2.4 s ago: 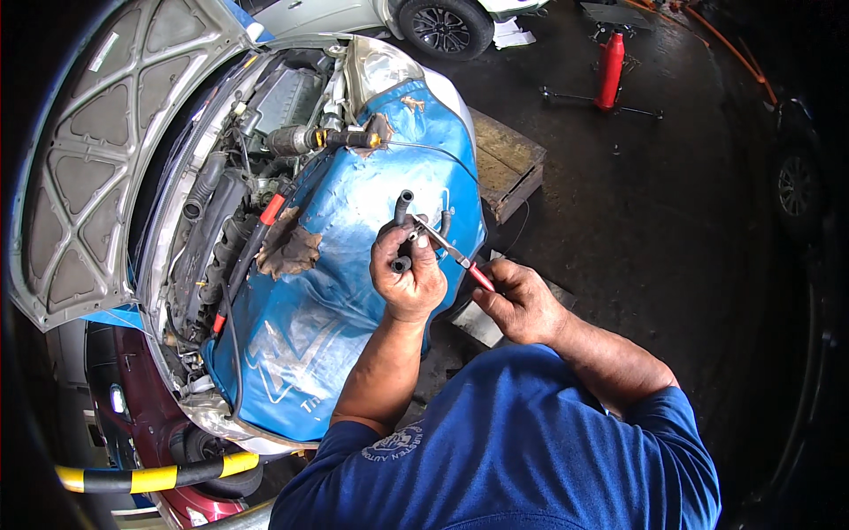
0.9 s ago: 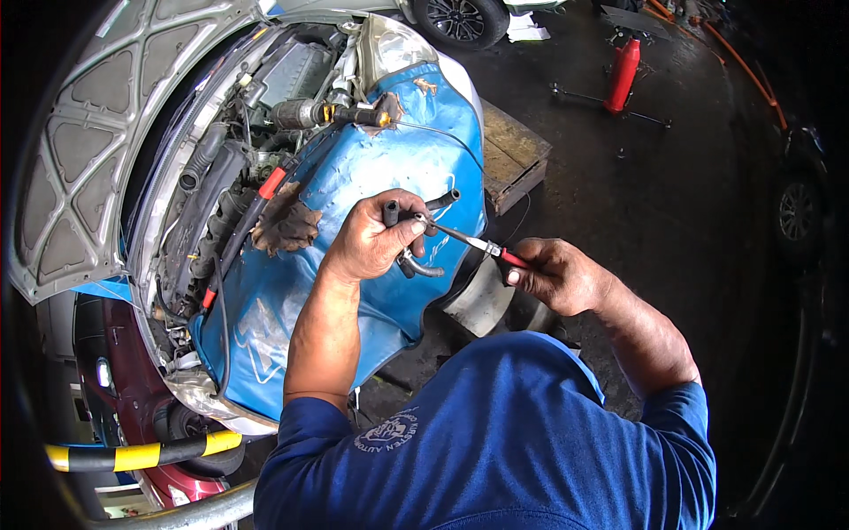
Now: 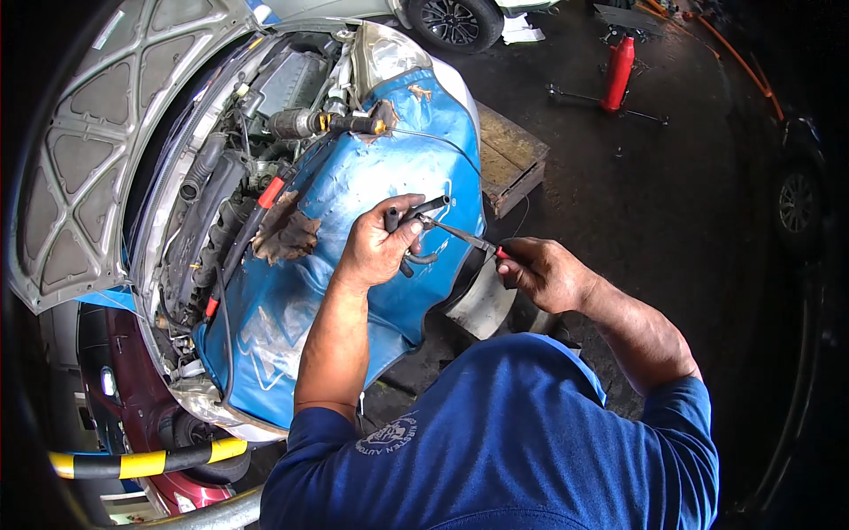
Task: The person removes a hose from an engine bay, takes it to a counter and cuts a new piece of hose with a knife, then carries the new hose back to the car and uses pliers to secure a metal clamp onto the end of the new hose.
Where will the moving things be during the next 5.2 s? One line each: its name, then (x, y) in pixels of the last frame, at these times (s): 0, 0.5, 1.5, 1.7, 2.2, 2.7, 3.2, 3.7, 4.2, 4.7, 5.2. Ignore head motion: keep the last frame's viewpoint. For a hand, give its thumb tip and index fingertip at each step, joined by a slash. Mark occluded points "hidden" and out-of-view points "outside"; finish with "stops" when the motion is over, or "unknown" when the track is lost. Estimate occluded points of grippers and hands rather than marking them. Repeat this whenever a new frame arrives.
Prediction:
red-handled needle-nose pliers: (486, 245) (479, 239) (477, 236) (477, 236) (476, 238) (476, 243) (480, 239) (488, 244) (491, 247) (484, 247) (463, 238)
smooth black rubber hose: (414, 211) (424, 208) (417, 225) (423, 242) (412, 250) (407, 256) (447, 249) (424, 243) (425, 237) (415, 240) (370, 254)
worn bent rubber hose: (413, 254) hidden hidden hidden (390, 286) (388, 294) (390, 286) (393, 279) (393, 282) (393, 285) (392, 288)
small metal hose clamp: (422, 219) (411, 215) (410, 221) (411, 223) (404, 225) (402, 229) hidden hidden hidden hidden (385, 248)
left hand: (421, 222)/(423, 198) (429, 224)/(429, 196) (419, 231)/(416, 193) (417, 238)/(421, 196) (406, 235)/(418, 207) (384, 233)/(419, 203) (441, 235)/(451, 217) (419, 229)/(433, 215) (440, 245)/(444, 231) (431, 245)/(432, 226) (392, 255)/(387, 233)
right hand: (500, 264)/(503, 258) (497, 263)/(498, 241) (504, 262)/(503, 227) (504, 259)/(502, 224) (502, 260)/(496, 232) (502, 267)/(495, 237) (497, 253)/(498, 236) (511, 260)/(508, 235) (513, 266)/(511, 240) (510, 258)/(515, 237) (497, 264)/(500, 247)

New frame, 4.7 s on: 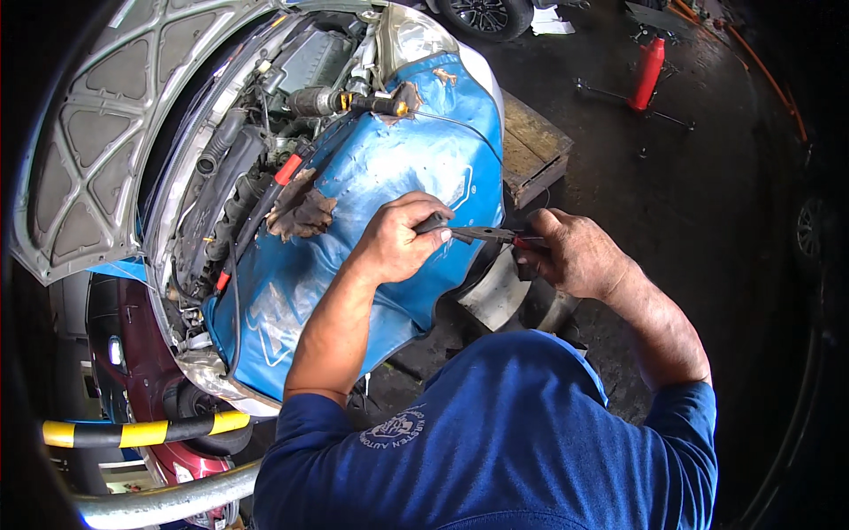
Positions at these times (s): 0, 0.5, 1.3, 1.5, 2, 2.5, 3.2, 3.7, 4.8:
red-handled needle-nose pliers: (501, 236) (480, 226) (486, 235) (487, 234) (497, 204) (497, 199) (499, 211) (414, 209) (426, 199)
smooth black rubber hose: (431, 224) (384, 236) (392, 243) (392, 242) (424, 234) (280, 209) (289, 235) (297, 258) (378, 237)
worn bent rubber hose: (405, 268) (405, 272) (415, 279) (415, 278) (416, 276) (314, 203) hidden hidden hidden
small metal hose clamp: hidden (400, 230) (408, 238) (408, 237) (407, 228) hidden hidden hidden (353, 190)
left hand: (448, 230)/(449, 211) (407, 238)/(403, 215) (414, 250)/(409, 222) (414, 253)/(410, 223) (410, 235)/(407, 213) (299, 196)/(291, 185) (272, 184)/(266, 176) (279, 224)/(273, 200) (354, 204)/(353, 177)
right hand: (527, 250)/(534, 229) (513, 255)/(518, 237) (526, 262)/(519, 240) (527, 263)/(517, 239) (527, 241)/(523, 220) (516, 229)/(522, 221) (518, 240)/(516, 227) (436, 239)/(436, 219) (455, 231)/(455, 214)

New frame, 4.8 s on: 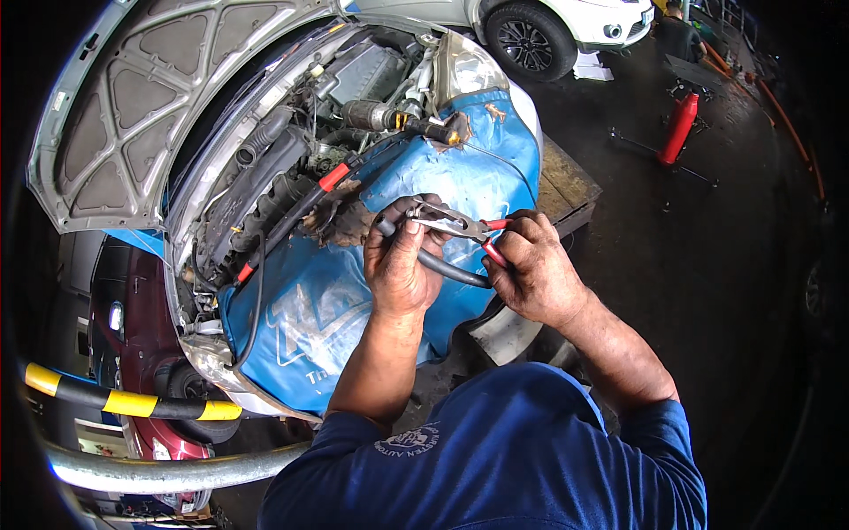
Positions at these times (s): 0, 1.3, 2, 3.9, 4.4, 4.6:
red-handled needle-nose pliers: (475, 231) (478, 241) (487, 242) (478, 249) (470, 245) (467, 242)
smooth black rubber hose: (430, 260) (441, 264) (442, 265) (444, 248) (449, 255) (450, 257)
small metal hose clamp: (413, 211) (423, 215) (435, 208) (439, 203) (431, 201) (425, 201)
left hand: (412, 224)/(416, 198) (421, 222)/(424, 204) (433, 225)/(432, 198) (443, 229)/(439, 189) (438, 215)/(432, 192) (431, 214)/(426, 190)
right hand: (497, 265)/(499, 249) (499, 268)/(497, 239) (506, 272)/(500, 245) (483, 294)/(477, 276) (482, 281)/(482, 263) (482, 278)/(483, 258)

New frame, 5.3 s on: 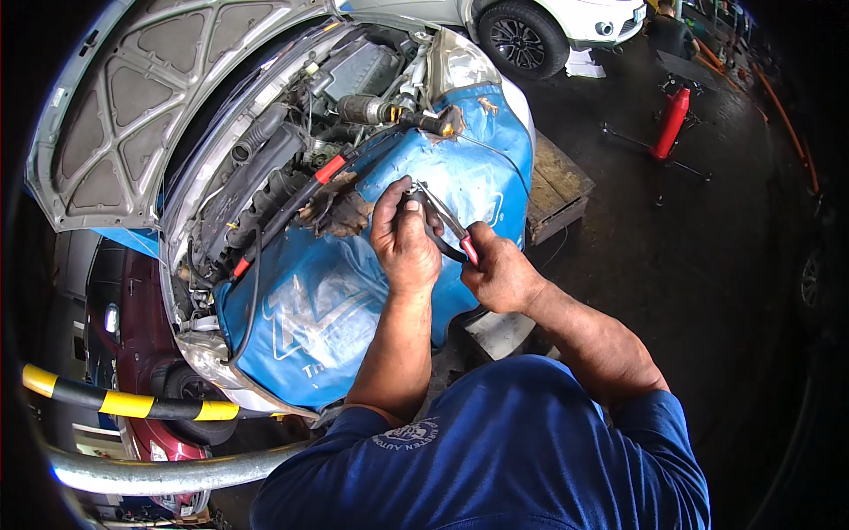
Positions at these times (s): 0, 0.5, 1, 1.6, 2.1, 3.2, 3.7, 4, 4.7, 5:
smooth black rubber hose: (438, 241) (434, 240) (438, 251) (439, 244) (434, 233) (434, 238) (435, 221) (430, 220) (420, 218) (424, 215)
small metal hose clamp: (414, 188) (413, 192) (409, 195) (404, 196) (396, 190) (407, 188) (417, 185) (412, 198) hidden hidden
left hand: (415, 200)/(407, 176) (415, 204)/(410, 181) (410, 201)/(408, 187) (411, 200)/(402, 187) (397, 192)/(396, 176) (408, 190)/(400, 176) (421, 191)/(403, 172) (396, 202)/(411, 174) (393, 195)/(382, 181) (401, 189)/(402, 180)
right hand: (475, 264)/(477, 245) (478, 270)/(477, 251) (477, 267)/(477, 247) (473, 267)/(474, 249) (464, 261)/(466, 238) (474, 258)/(474, 238) (491, 249)/(492, 227) (490, 251)/(489, 222) (477, 251)/(477, 227) (482, 249)/(480, 227)

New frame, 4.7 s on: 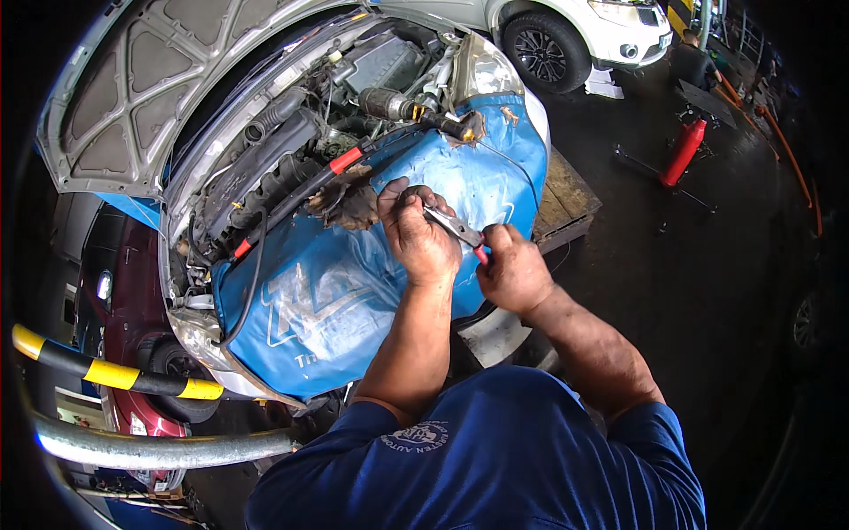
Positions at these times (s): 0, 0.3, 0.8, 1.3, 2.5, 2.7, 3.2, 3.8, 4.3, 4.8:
red-handled needle-nose pliers: (468, 235) (471, 231) (468, 233) (474, 232) (486, 228) (487, 226) (486, 231) (485, 236) (522, 240) (518, 225)
smooth black rubber hose: (435, 220) (440, 218) (433, 214) (440, 216) (463, 221) (466, 224) (465, 230) (457, 238) (446, 221) (451, 228)
small metal hose clamp: hidden hidden hidden hidden (444, 193) (446, 192) (452, 196) (443, 194) (452, 224) hidden
left hand: (411, 195)/(401, 179) (420, 190)/(421, 180) (418, 189)/(413, 179) (423, 190)/(414, 179) (434, 195)/(444, 185) (441, 197)/(447, 180) (451, 197)/(454, 182) (441, 194)/(443, 183) (448, 215)/(453, 208) (453, 227)/(462, 221)
right hand: (487, 259)/(489, 236) (491, 258)/(491, 236) (488, 258)/(488, 237) (496, 256)/(494, 232) (507, 259)/(502, 225) (505, 259)/(501, 227) (502, 262)/(497, 233) (506, 264)/(498, 220) (558, 254)/(550, 244) (567, 243)/(548, 221)

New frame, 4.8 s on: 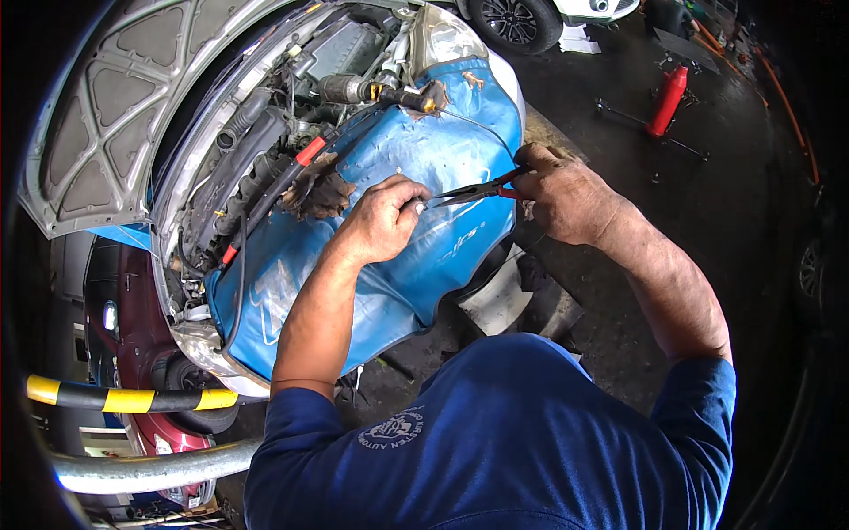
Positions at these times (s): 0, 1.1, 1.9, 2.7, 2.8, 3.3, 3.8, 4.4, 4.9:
red-handled needle-nose pliers: (486, 189) (477, 199) (480, 211) (475, 213) (475, 216) (467, 216) (460, 219) (474, 240) (474, 234)
smooth black rubber hose: (417, 203) (422, 213) (421, 215) (416, 218) (417, 218) hidden hidden (404, 246) (386, 285)
left hand: (418, 201)/(427, 193) (423, 209)/(431, 201) (424, 215)/(434, 202) (416, 222)/(429, 212) (418, 218)/(430, 205) (417, 213)/(416, 216) (405, 206)/(405, 210) (408, 243)/(427, 234) (410, 236)/(425, 232)
right hand: (541, 202)/(518, 182) (524, 205)/(504, 182) (522, 219)/(517, 199) (523, 216)/(513, 200) (522, 222)/(513, 205) (513, 218)/(507, 198) (512, 225)/(502, 201) (528, 247)/(519, 240) (525, 241)/(518, 224)

